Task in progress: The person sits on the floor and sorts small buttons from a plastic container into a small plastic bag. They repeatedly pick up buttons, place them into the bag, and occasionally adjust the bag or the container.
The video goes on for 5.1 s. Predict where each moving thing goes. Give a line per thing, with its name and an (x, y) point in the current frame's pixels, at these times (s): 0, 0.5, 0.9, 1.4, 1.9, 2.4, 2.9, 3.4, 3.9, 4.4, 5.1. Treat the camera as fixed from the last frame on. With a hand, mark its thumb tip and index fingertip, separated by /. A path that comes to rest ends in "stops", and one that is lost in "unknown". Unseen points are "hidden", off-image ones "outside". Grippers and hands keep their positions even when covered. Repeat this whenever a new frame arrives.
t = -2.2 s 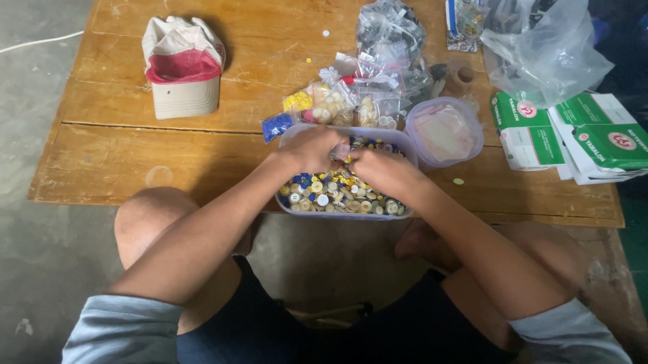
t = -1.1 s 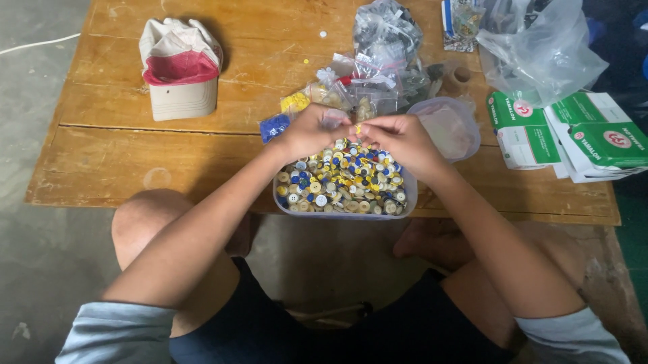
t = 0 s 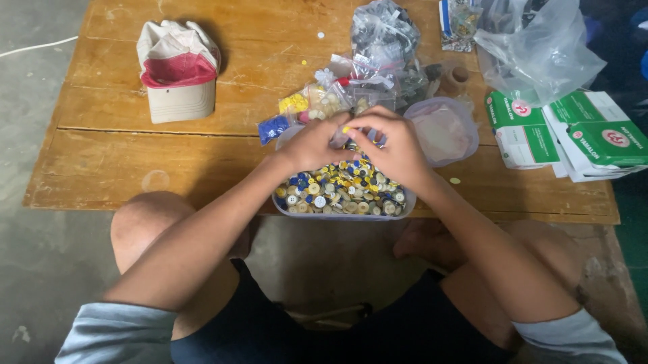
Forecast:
small clear plastic bag of yellow buttons: (339, 136) (343, 138) (342, 140) (356, 120) (352, 121) (355, 122) (321, 106) (301, 139) (314, 158) (315, 154) (331, 150)
left hand: (357, 155)/(356, 130) (364, 156)/(352, 135) (363, 158)/(353, 140) (360, 144)/(357, 129) (351, 136)/(347, 133) (361, 127)/(355, 130) (341, 111)/(342, 113) (311, 133)/(312, 139) (324, 167)/(320, 159) (328, 168)/(314, 143) (346, 153)/(330, 151)
right hand: (352, 132)/(345, 124) (356, 138)/(350, 133) (347, 139)/(340, 133) (380, 122)/(371, 117) (375, 116)/(374, 108) (372, 120)/(361, 117) (365, 148)/(356, 138) (332, 211)/(337, 200) (338, 200)/(336, 201) (341, 172)/(344, 161) (344, 163)/(350, 162)

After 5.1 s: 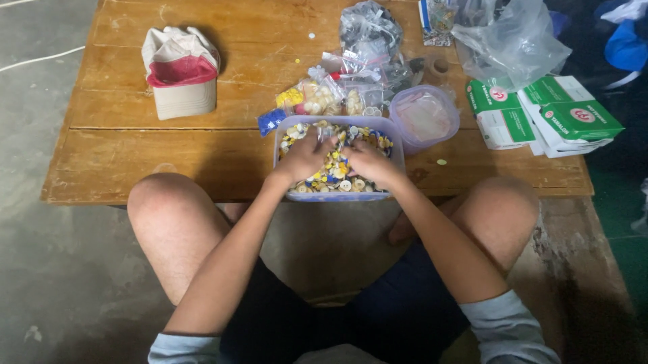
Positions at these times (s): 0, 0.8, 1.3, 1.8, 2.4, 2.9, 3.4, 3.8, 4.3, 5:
small clear plastic bag of yellow buttons: (325, 134) (313, 123) (322, 132) (329, 123) (329, 116) (329, 112) (326, 112) (328, 115) (328, 127) (323, 128)
small yellow button: hidden hidden hidden (335, 139) (340, 127) (343, 123) (343, 122) (344, 125) (345, 121) hidden
left hand: (339, 136)/(324, 138) (327, 129)/(309, 115) (332, 145)/(320, 137) (332, 135)/(328, 130) (333, 132)/(334, 123) (338, 127)/(341, 116) (332, 128)/(334, 117) (331, 128)/(332, 118) (336, 140)/(338, 127) (329, 153)/(326, 132)
right hand: (338, 149)/(343, 149) (340, 154)/(333, 147) (332, 150)/(333, 152) (341, 137)/(334, 131) (343, 131)/(341, 121) (347, 127)/(344, 119) (347, 126)/(346, 118) (347, 131)/(344, 123) (349, 124)/(350, 115) (339, 162)/(334, 160)

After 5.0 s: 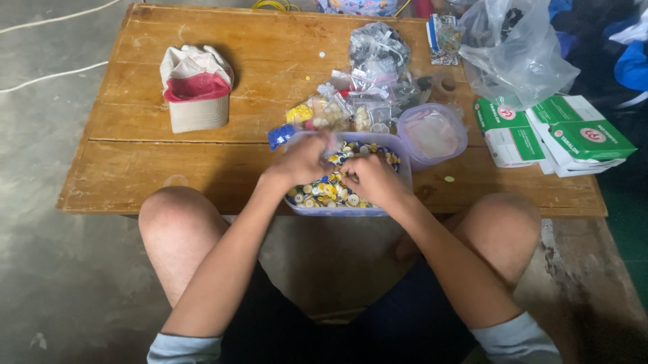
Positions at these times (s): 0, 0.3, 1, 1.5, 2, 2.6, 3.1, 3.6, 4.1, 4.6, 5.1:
small clear plastic bag of yellow buttons: (331, 145) (341, 156) (339, 157) (338, 153) (340, 155) (334, 146) (331, 145) (333, 150) (337, 156) (335, 157) (340, 160)
left hand: (337, 169)/(334, 148) (338, 182)/(334, 165) (339, 177)/(335, 164) (342, 173)/(338, 154) (339, 175)/(336, 161) (340, 162)/(338, 147) (341, 157)/(339, 148) (332, 160)/(336, 154) (336, 164)/(339, 158) (335, 169)/(332, 165) (337, 169)/(338, 162)
right hand: (346, 178)/(342, 175) (347, 178)/(344, 175) (349, 178)/(351, 182) (346, 171)/(344, 174) (353, 173)/(349, 171) (347, 170)/(345, 158) (359, 165)/(352, 158) (353, 173)/(350, 173) (352, 176)/(354, 176) (354, 175)/(361, 179) (353, 180)/(352, 179)

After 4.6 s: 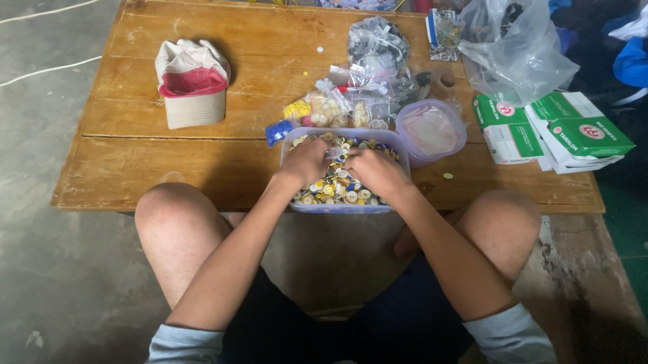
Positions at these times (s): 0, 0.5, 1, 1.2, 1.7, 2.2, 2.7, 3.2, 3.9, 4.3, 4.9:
small clear plastic bag of yellow buttons: (333, 153) (338, 156) (327, 141) (335, 150) (336, 160) (333, 154) (333, 145) (330, 138) (330, 140) (335, 152) (334, 153)
left hand: (333, 165)/(330, 162) (335, 165)/(336, 158) (324, 152)/(326, 150) (335, 157)/(338, 157) (331, 165)/(335, 168) (327, 163)/(332, 161) (338, 159)/(342, 156) (343, 152)/(344, 152) (341, 153)/(336, 148) (337, 167)/(338, 160) (335, 167)/(337, 159)
right hand: (353, 171)/(359, 175) (352, 176)/(350, 176) (344, 163)/(344, 172) (355, 173)/(352, 174) (358, 178)/(357, 178) (356, 176)/(355, 175) (351, 156)/(349, 150) (350, 153)/(349, 143) (348, 164)/(344, 160) (345, 169)/(342, 162) (341, 167)/(340, 160)

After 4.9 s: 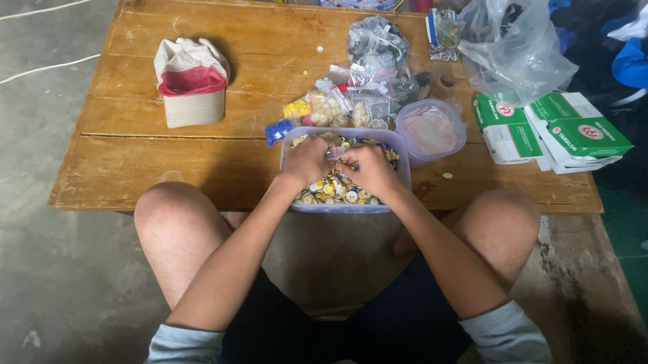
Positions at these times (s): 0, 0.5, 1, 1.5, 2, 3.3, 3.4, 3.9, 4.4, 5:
small clear plastic bag of yellow buttons: (334, 153) (331, 142) (328, 129) (330, 132) (337, 146) (343, 138) (335, 139) (321, 148) stops
small yellow button: hidden (340, 148) (343, 138) (357, 130) (347, 143) hidden hidden hidden hidden hidden
left hand: (335, 167)/(337, 158) (336, 158)/(336, 153) (347, 137)/(344, 135) (356, 134)/(348, 133) (365, 163)/(355, 157) (352, 153)/(346, 149) (345, 156)/(337, 151) (332, 161)/(318, 145) (337, 161)/(332, 147) (337, 146)/(331, 130)
right hand: (341, 167)/(339, 159) (344, 154)/(340, 142) (345, 144)/(347, 131) (359, 135)/(359, 124) (355, 150)/(350, 139) (355, 131)/(351, 125) (359, 137)/(355, 130) (353, 170)/(344, 162) (347, 160)/(340, 153) (350, 158)/(343, 146)

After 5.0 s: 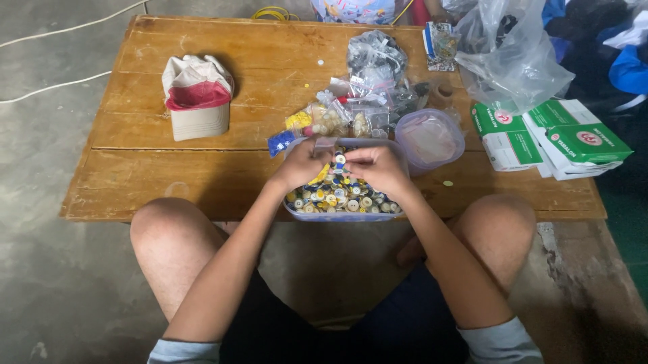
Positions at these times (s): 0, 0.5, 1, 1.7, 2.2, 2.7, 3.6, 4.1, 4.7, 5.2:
small clear plastic bag of yellow buttons: (323, 154) (323, 142) (329, 159) (330, 165) (327, 154) (325, 143) (322, 138) (329, 143) (331, 135) (339, 146)
small yellow button: hidden hidden hidden hidden (348, 160) (344, 153) (343, 145) (345, 146) (350, 142) (359, 132)
left hand: (337, 156)/(331, 140) (334, 153)/(332, 140) (339, 177)/(336, 167) (329, 179)/(332, 168) (336, 167)/(333, 162) (343, 153)/(341, 148) (345, 147)/(342, 142) (344, 150)/(343, 145) (347, 139)/(350, 133) (356, 155)/(347, 152)
right hand: (350, 167)/(344, 155) (355, 162)/(345, 154) (354, 170)/(348, 177) (349, 189)/(350, 191) (350, 161)/(345, 162) (350, 153)/(347, 147) (350, 152)/(349, 142) (347, 150)/(345, 142) (353, 142)/(351, 136) (357, 134)/(358, 124)

